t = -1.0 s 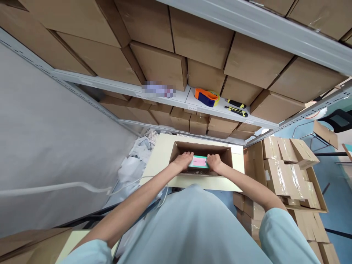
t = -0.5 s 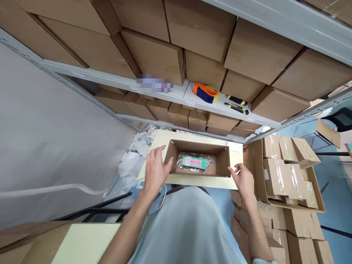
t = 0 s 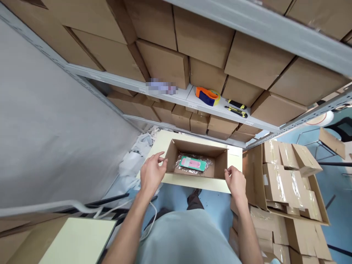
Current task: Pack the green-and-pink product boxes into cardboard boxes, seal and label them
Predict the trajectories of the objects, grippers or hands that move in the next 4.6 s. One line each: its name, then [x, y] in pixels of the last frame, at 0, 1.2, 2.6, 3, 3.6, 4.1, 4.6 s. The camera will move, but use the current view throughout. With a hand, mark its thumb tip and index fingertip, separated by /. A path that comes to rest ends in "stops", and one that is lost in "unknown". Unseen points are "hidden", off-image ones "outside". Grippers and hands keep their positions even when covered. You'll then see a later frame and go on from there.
long brown cardboard shipping box: [196, 159] outside outside outside outside outside outside
green-and-pink product box: [193, 164] outside outside stops
right hand: [227, 172]/[227, 176] outside outside outside outside outside outside

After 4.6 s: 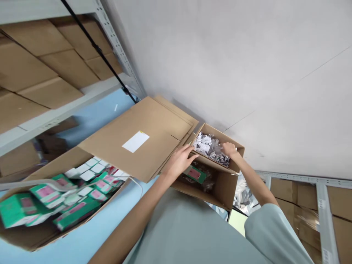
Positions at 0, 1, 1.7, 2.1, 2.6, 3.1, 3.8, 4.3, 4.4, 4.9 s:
long brown cardboard shipping box: [206, 180] [203, 178] [204, 178] [203, 184] [210, 242] outside outside outside outside outside
green-and-pink product box: [195, 174] [195, 174] [195, 174] [196, 180] [203, 224] outside outside outside outside outside
crumpled clear plastic wrap: [219, 152] [205, 178] [195, 172] [193, 180] [202, 221] outside outside outside outside outside
left hand: [197, 155]/[197, 149] [198, 154]/[198, 149] [181, 167]/[173, 153] [176, 173]/[178, 168] [196, 204]/[195, 201] outside/[232, 263] outside outside outside outside
right hand: [221, 150]/[222, 147] [218, 182]/[219, 184] [231, 196]/[235, 191] [230, 209]/[225, 209] outside outside outside outside outside outside

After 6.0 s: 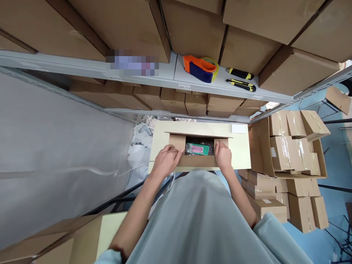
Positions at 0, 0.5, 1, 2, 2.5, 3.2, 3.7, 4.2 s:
long brown cardboard shipping box: [198, 150] [198, 148] [197, 148] [191, 147] [185, 149] stops
orange-and-blue tape dispenser: [200, 69] [200, 69] [200, 69] [200, 69] [200, 69] [193, 66] [190, 119] [193, 162]
left hand: [183, 151]/[182, 157] [188, 147]/[176, 133] [181, 145]/[181, 142] [178, 141]/[175, 131] [179, 126]/[183, 111] [189, 119]/[191, 104] [178, 142]/[181, 134] [165, 187]/[171, 184]
right hand: [217, 143]/[215, 145] [217, 141]/[221, 134] [220, 150]/[219, 149] [220, 141]/[227, 133] [210, 114]/[217, 99] [202, 78]/[200, 67] [187, 134]/[188, 125] [167, 197]/[178, 168]

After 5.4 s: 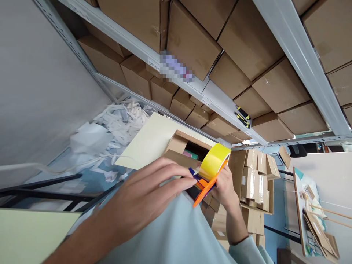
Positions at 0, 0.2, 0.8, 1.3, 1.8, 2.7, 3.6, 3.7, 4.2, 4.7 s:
orange-and-blue tape dispenser: [210, 175] [209, 174] [192, 180] [218, 158] [206, 152] [189, 146] [190, 149] [191, 149] [209, 155] [254, 174]
left hand: [178, 181]/[194, 185] [177, 183]/[191, 187] [171, 171]/[170, 179] [178, 151]/[177, 157] [173, 139]/[173, 146] [159, 137]/[156, 140] [172, 143]/[172, 142] [173, 143]/[172, 142] [183, 147]/[182, 145] [183, 147]/[180, 144]
right hand: [205, 177]/[201, 179] [205, 178]/[202, 181] [192, 196]/[196, 188] [221, 170]/[227, 171] [208, 159]/[213, 161] [189, 152]/[196, 156] [187, 158]/[194, 159] [187, 158]/[193, 159] [207, 163]/[211, 165] [255, 180]/[258, 184]

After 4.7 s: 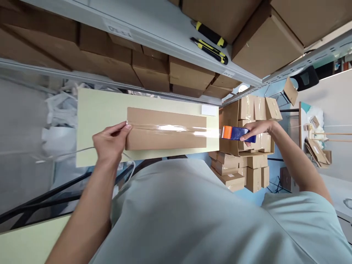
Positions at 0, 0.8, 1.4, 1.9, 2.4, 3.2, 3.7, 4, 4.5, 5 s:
long brown cardboard shipping box: [166, 130] [166, 130] [166, 130] [166, 130] [166, 130] [134, 131] [130, 131] [130, 131] [128, 130] [139, 123]
orange-and-blue tape dispenser: [238, 134] [203, 138] [195, 127] [154, 11] [144, 4] [151, 11] stops
left hand: [130, 127]/[125, 123] [99, 131]/[93, 126] [138, 127]/[137, 114] [157, 69]/[159, 38] [79, 48]/[113, 49] [99, 122]/[96, 119] [125, 115]/[106, 95] [133, 110]/[117, 93] [49, 103]/[91, 109] [74, 119]/[105, 118]
right hand: [239, 143]/[245, 144] [198, 146]/[202, 143] [193, 135]/[197, 130] [161, 44]/[159, 36] [150, 23]/outside [173, 120]/[180, 112] [147, 114]/[160, 99] [143, 109]/[153, 98] [180, 111]/[169, 115] unknown

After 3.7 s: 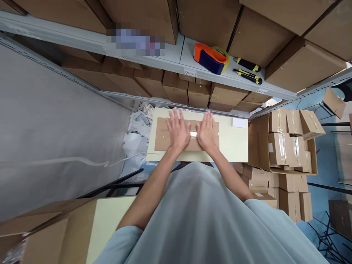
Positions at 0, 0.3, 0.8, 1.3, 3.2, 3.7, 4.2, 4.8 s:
long brown cardboard shipping box: [187, 135] [187, 135] [186, 134] [193, 129] [199, 128] stops
left hand: [186, 123]/[178, 111] [191, 120]/[182, 109] [155, 116]/[166, 120] [163, 125]/[173, 126] unknown
right hand: [200, 123]/[207, 112] [196, 120]/[202, 112] [220, 121]/[209, 125] unknown

